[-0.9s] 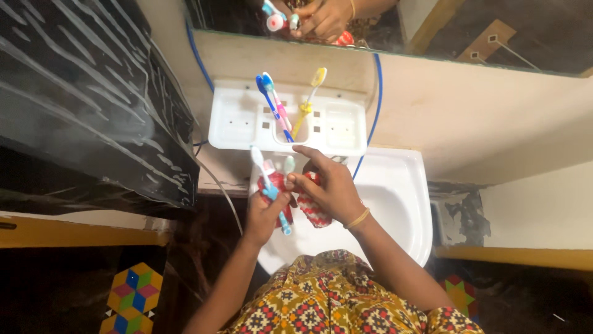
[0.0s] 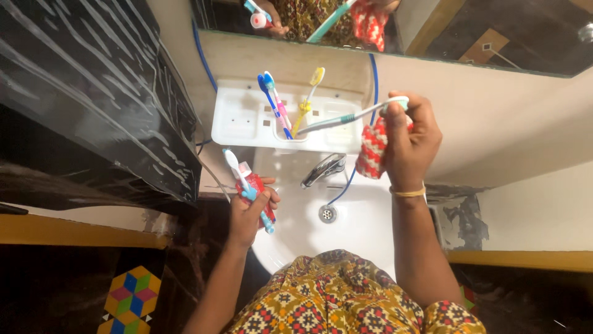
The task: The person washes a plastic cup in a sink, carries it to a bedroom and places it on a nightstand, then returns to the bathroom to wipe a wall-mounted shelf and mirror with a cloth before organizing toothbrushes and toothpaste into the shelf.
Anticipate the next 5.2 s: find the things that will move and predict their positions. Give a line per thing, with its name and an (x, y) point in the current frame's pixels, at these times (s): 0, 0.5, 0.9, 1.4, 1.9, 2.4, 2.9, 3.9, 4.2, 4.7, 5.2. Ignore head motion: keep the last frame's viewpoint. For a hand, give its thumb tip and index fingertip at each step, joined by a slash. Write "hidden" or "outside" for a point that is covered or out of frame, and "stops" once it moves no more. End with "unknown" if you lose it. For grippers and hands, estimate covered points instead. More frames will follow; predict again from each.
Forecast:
green and white toothbrush: (352, 117) (303, 114) (307, 113) (317, 121) stops
light blue toothbrush: (249, 191) (244, 189) (259, 193) (271, 188) (302, 185) (297, 167) (328, 119) (273, 111) stops
red toothpaste tube: (253, 188) (240, 188) (254, 192) (263, 182) (277, 190) (273, 171) (223, 160) (232, 167) (259, 142) (298, 124) (296, 122)
red and white striped cloth: (373, 149) (319, 143) (321, 133) (328, 179) (324, 200) (327, 199) (352, 157) (309, 190) (366, 216) (388, 209) (359, 116)
left hand: (267, 193)/(271, 182) (265, 191)/(262, 184) (269, 187)/(271, 182) (287, 186)/(284, 179) (300, 197)/(299, 184) (295, 180)/(292, 165) (241, 155)/(237, 141) (228, 162)/(232, 151) (265, 144)/(261, 135) (296, 126)/(296, 101) (304, 156)/(301, 136)
right hand: (394, 106)/(391, 99) (312, 103)/(317, 92) (314, 97)/(332, 77) (309, 145)/(316, 135) (307, 171)/(302, 155) (316, 167)/(318, 135) (360, 116)/(363, 107) (299, 161)/(297, 136) (366, 185)/(361, 177) (418, 183)/(403, 182) (367, 123)/(374, 106)

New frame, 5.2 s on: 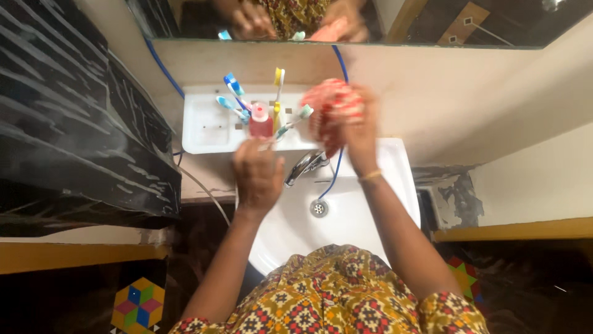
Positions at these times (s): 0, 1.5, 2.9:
red and white striped cloth: (332, 111) (322, 136) (202, 124)
left hand: (280, 158)/(273, 138) (293, 168)/(293, 145) (224, 173)/(201, 154)
right hand: (340, 118)/(345, 99) (332, 127)/(330, 131) (210, 153)/(210, 121)

